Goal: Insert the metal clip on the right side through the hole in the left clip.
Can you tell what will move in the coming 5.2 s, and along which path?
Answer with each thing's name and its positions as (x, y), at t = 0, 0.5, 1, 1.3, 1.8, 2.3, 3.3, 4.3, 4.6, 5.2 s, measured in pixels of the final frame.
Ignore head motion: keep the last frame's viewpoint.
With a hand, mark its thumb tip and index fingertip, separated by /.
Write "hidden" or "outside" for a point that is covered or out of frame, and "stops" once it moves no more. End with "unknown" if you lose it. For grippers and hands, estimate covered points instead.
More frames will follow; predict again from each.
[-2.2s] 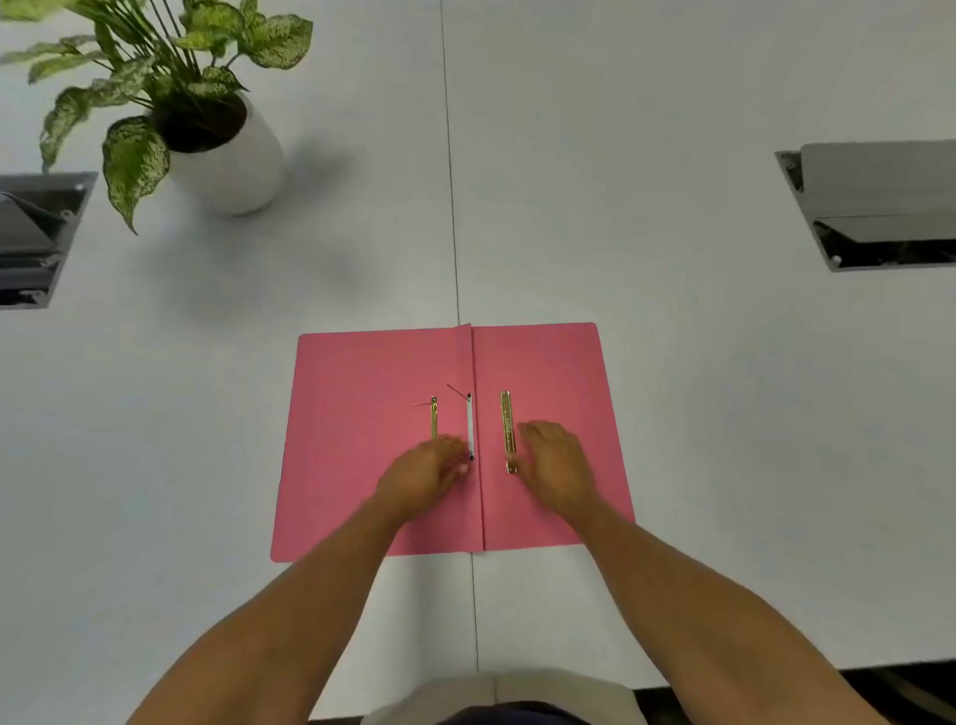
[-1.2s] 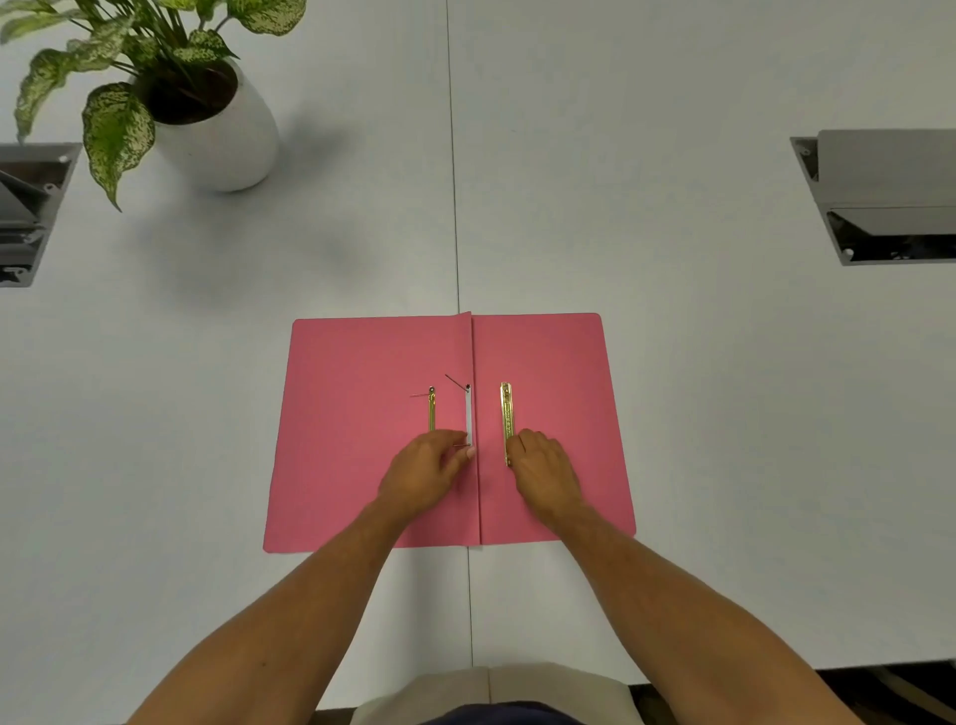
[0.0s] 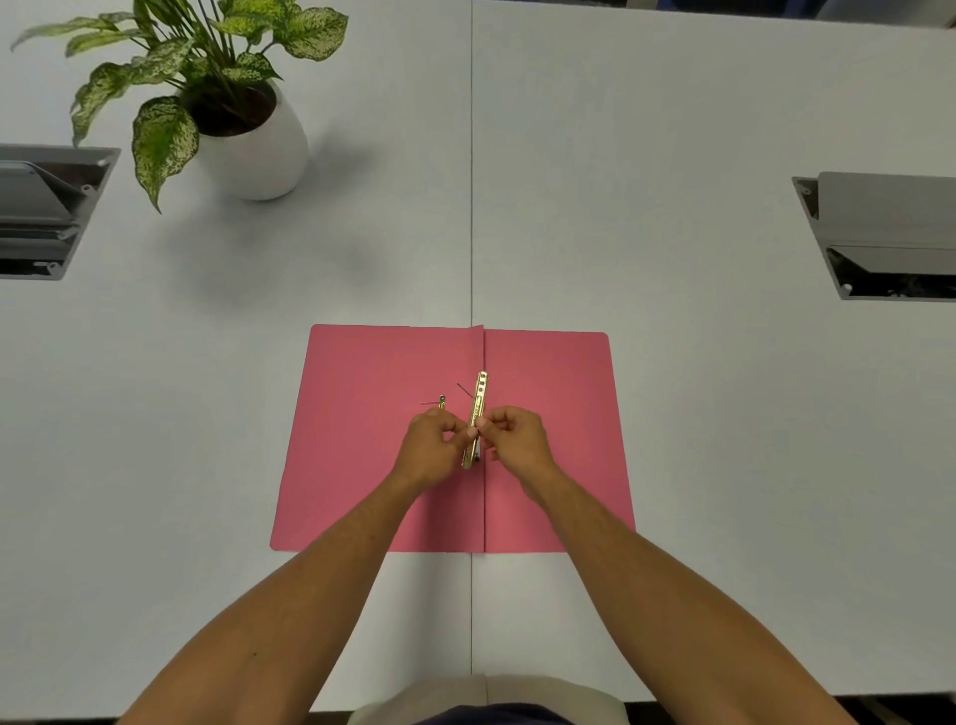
left hand: (475, 432)/(471, 451) (445, 451)/(456, 439) (456, 458)/(474, 450) (462, 455)/(477, 448) (465, 455)/(478, 448) (466, 457)/(478, 449) (461, 438)/(468, 438) stops
right hand: (480, 423)/(478, 424) (484, 419)/(478, 421) (475, 423)/(472, 425) (480, 424)/(476, 423) (479, 420)/(480, 424) (479, 421)/(480, 423) (485, 404)/(480, 395) (476, 402)/(468, 401) stops

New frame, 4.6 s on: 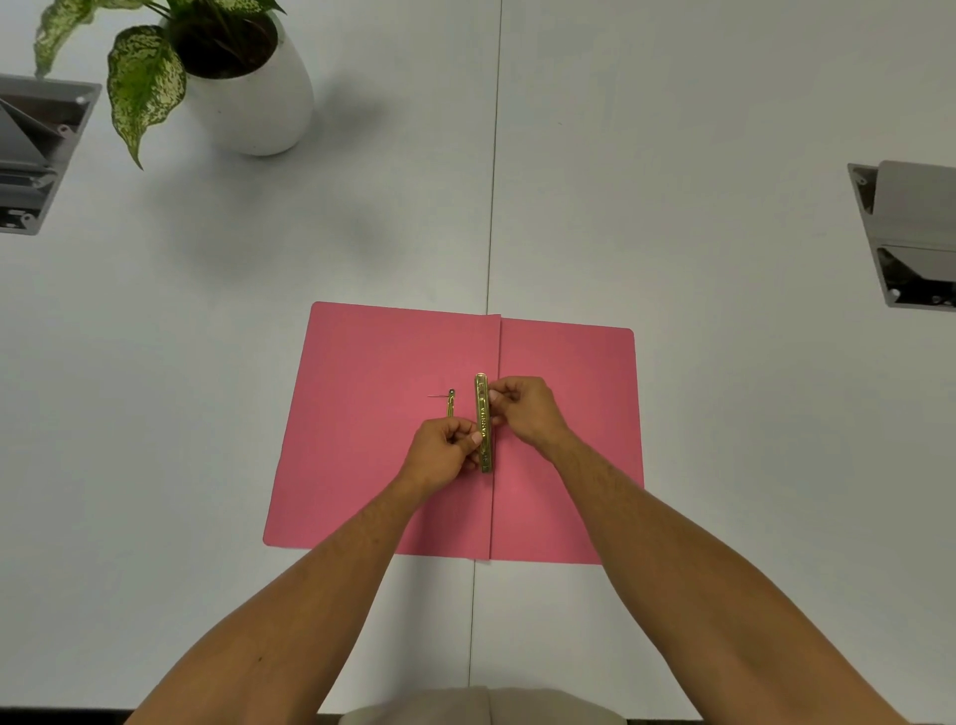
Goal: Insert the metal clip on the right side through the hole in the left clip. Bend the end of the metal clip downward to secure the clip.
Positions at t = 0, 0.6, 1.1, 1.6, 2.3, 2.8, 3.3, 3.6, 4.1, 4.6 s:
left hand: (476, 438)/(484, 440) (475, 438)/(483, 440) (477, 439)/(483, 442) (478, 438)/(482, 446) (478, 441)/(480, 447) (490, 447)/(483, 451) (480, 467)/(480, 462) (477, 468)/(479, 464) (476, 469)/(481, 468) (485, 476)/(489, 476)
right hand: (493, 396)/(486, 395) (492, 396)/(486, 392) (494, 404)/(490, 399) (494, 419)/(490, 411) (492, 429)/(495, 426) stops

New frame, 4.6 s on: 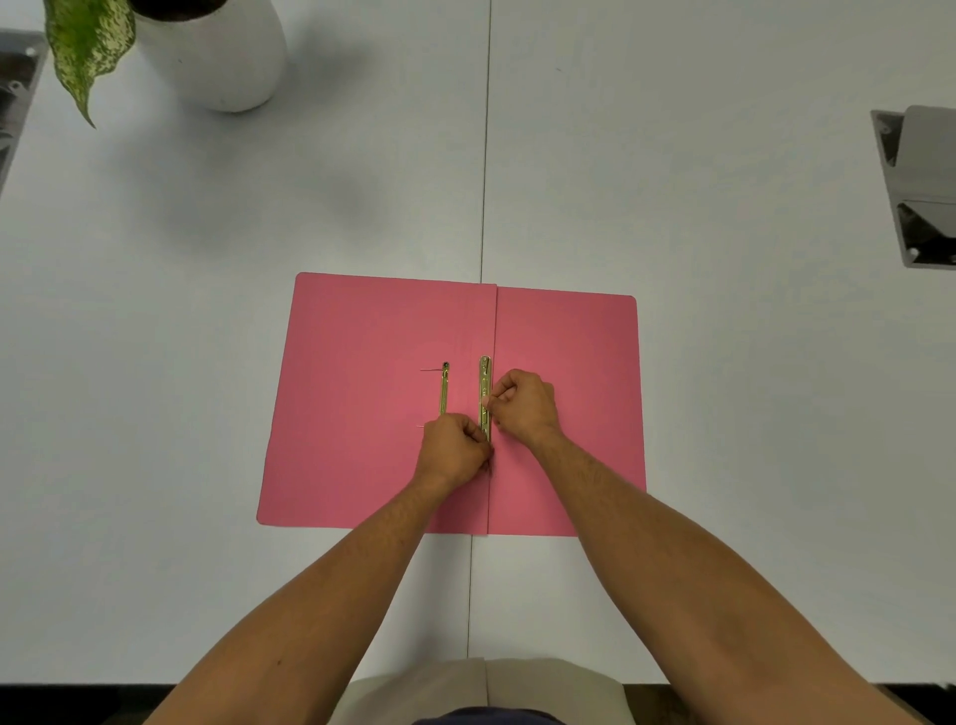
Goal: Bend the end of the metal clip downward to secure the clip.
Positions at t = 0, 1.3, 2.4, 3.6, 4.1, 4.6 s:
left hand: (482, 451)/(485, 451) (471, 451)/(481, 441) (476, 449)/(484, 438) (483, 455)/(483, 443) (475, 457)/(481, 441) (474, 419)/(472, 409)

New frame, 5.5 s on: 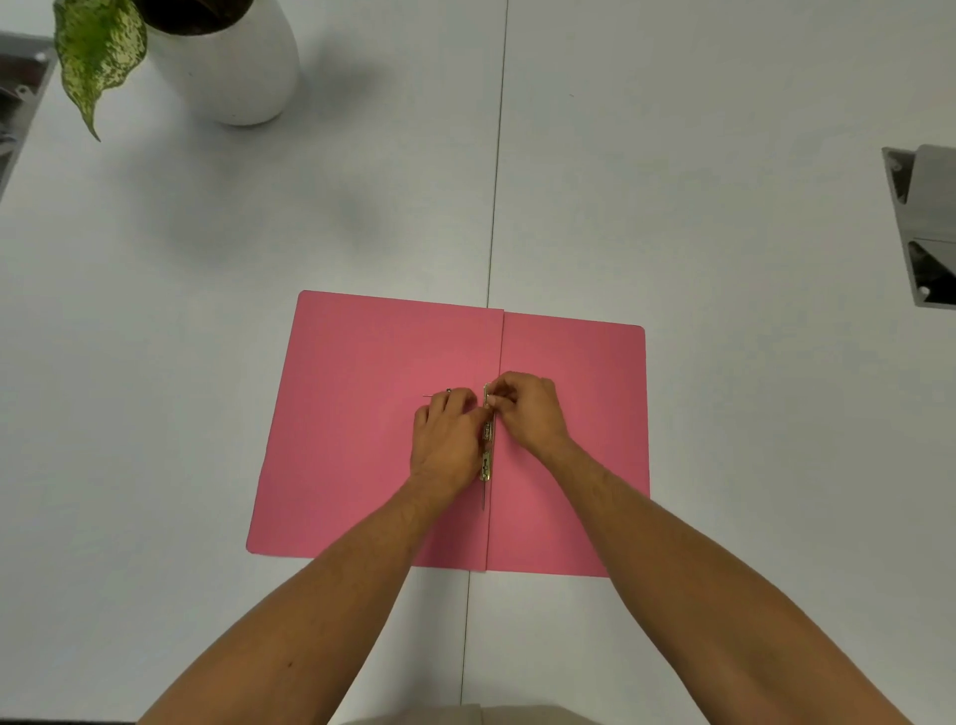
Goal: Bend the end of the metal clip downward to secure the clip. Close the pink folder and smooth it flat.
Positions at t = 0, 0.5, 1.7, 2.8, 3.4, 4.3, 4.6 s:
gold metal clip bar: (488, 433) (486, 430) (486, 432) (486, 433) (495, 470) stops
pink folder: (459, 433) (459, 433) (459, 433) (459, 433) (459, 433) (459, 433) (481, 439)
left hand: (477, 433)/(485, 413) (476, 433)/(485, 415) (474, 433)/(484, 414) (475, 431)/(483, 413) (449, 438)/(444, 400) (358, 469)/(278, 454) (334, 441)/(299, 452)
right hand: (496, 402)/(488, 398) (485, 389)/(482, 383) (491, 387)/(495, 383) (508, 383)/(499, 377) (513, 466)/(518, 430) (539, 500)/(576, 444) (546, 496)/(576, 444)

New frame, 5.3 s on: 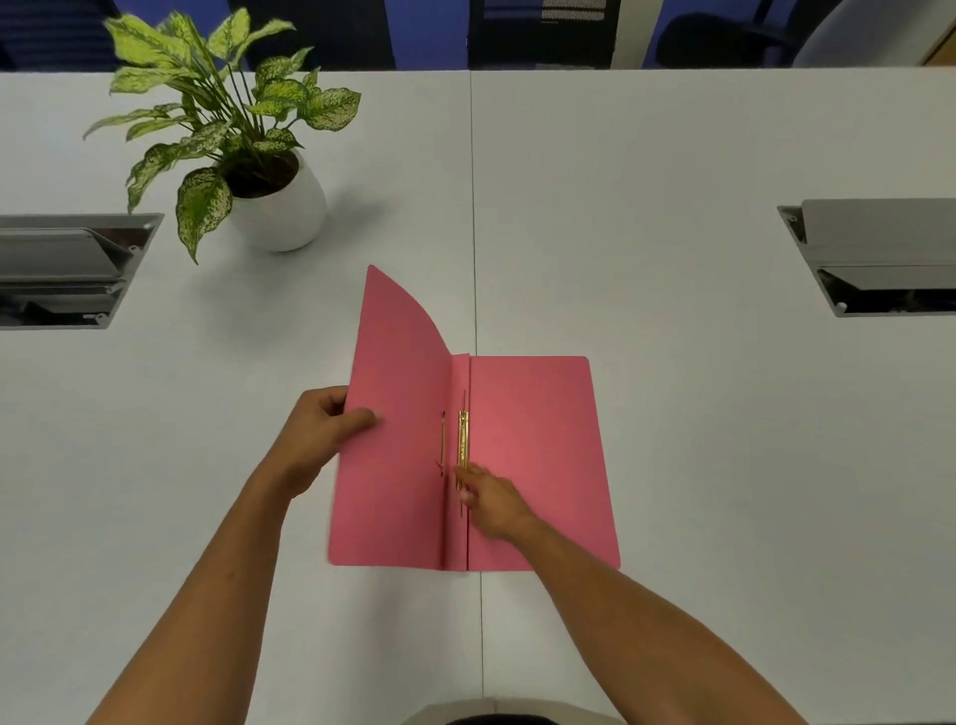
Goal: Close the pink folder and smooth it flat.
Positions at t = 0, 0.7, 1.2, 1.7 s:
pink folder: (469, 448) (529, 447) (504, 454) (497, 455)
left hand: (378, 411)/(386, 408) (481, 477)/(471, 461) (444, 502)/(436, 480) (436, 502)/(429, 480)
right hand: (465, 492)/(456, 466) (610, 412)/(590, 422) (563, 477)/(574, 436) (557, 495)/(566, 461)

